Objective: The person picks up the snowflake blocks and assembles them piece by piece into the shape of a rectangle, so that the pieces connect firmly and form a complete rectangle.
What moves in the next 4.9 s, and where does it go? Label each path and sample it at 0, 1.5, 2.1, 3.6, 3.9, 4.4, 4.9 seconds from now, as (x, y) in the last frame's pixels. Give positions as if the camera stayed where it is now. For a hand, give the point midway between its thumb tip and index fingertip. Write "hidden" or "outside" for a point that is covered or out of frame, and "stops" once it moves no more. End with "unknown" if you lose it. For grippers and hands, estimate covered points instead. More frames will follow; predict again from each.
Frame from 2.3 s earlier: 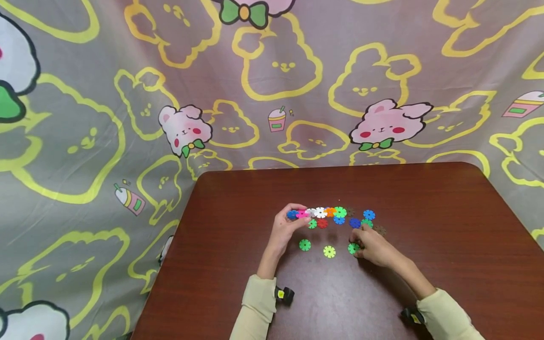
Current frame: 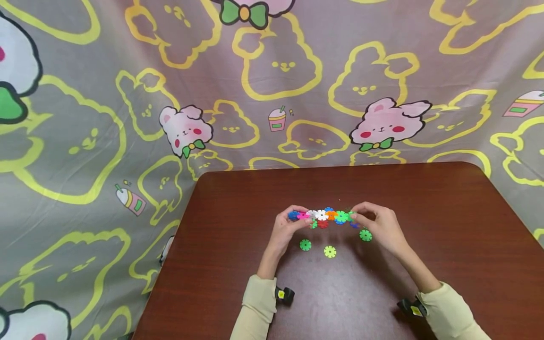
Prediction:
multicolored snowflake block chain: (320, 215) (322, 215) (317, 219) (317, 230) (317, 229) (321, 230) (315, 228)
green snowflake block: (351, 216) (352, 214) (348, 210) (327, 206) (323, 202) (318, 202) (312, 199)
left hand: (309, 216) (312, 218) (311, 220) (327, 211) (323, 207) (320, 204) (314, 201)
right hand: (351, 216) (352, 210) (347, 211) (329, 205) (328, 205) (326, 210) (341, 205)

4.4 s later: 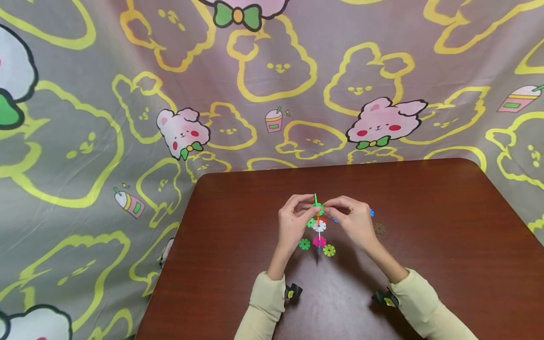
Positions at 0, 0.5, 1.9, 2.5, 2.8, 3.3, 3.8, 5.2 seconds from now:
green snowflake block: (315, 200) (309, 198) (305, 197) (306, 198) (306, 198) (305, 198) (304, 199) (323, 206)
green snowflake block: (362, 233) (362, 233) (359, 221) (347, 205) (345, 202) (342, 200) (341, 200) (331, 200)
right hand: (324, 208) (339, 203) (358, 221) (349, 203) (347, 200) (345, 198) (344, 199) (331, 195)

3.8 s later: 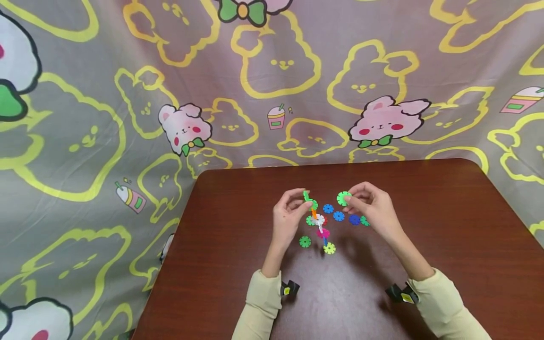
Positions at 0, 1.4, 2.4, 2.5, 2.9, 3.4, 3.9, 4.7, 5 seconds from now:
multicolored snowflake block chain: (320, 223) (317, 229) (314, 232) stops
green snowflake block: (306, 196) (325, 204) stops
green snowflake block: (343, 198) (333, 198) stops
left hand: (309, 197) (326, 206) stops
right hand: (346, 197) (333, 193) stops

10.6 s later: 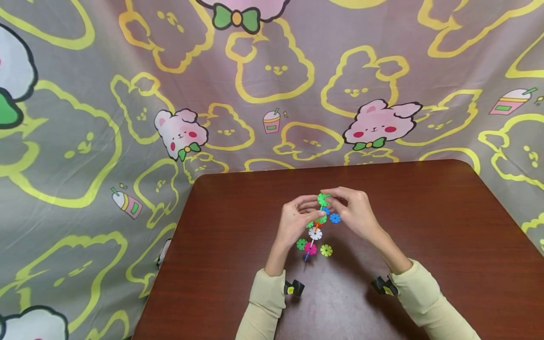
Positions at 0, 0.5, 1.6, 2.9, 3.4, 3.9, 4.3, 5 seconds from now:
multicolored snowflake block chain: (314, 235) (306, 230) (305, 218) (305, 218) (307, 229) (310, 230) stops

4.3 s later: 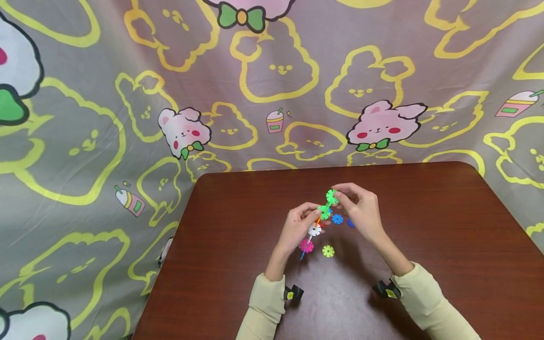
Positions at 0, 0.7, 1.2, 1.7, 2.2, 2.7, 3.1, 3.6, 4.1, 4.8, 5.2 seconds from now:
multicolored snowflake block chain: (314, 231) (315, 230) (316, 234) (304, 226) (300, 225) (298, 224) (297, 224) (297, 224) (299, 225) (305, 225) (314, 224)
green snowflake block: (328, 205) (328, 204) (324, 207) (306, 200) (300, 198) hidden hidden hidden hidden (305, 200) (313, 202)
green snowflake block: (332, 196) (332, 195) (325, 199) (307, 191) (298, 189) (295, 188) (294, 189) (294, 188) (297, 189) (306, 191) (314, 194)
brown snowflake block: hidden hidden hidden (378, 229) (378, 229) (377, 227) (378, 227) (380, 224) (378, 219) (364, 201) (348, 200)
left hand: (323, 212) (323, 212) (328, 205) (311, 196) (301, 193) (298, 192) (297, 192) (298, 192) (298, 192) (306, 193) (315, 194)
right hand: (333, 191) (332, 190) (327, 194) (359, 199) (375, 229) (378, 230) (379, 228) (380, 224) (377, 214) (363, 199) (349, 199)

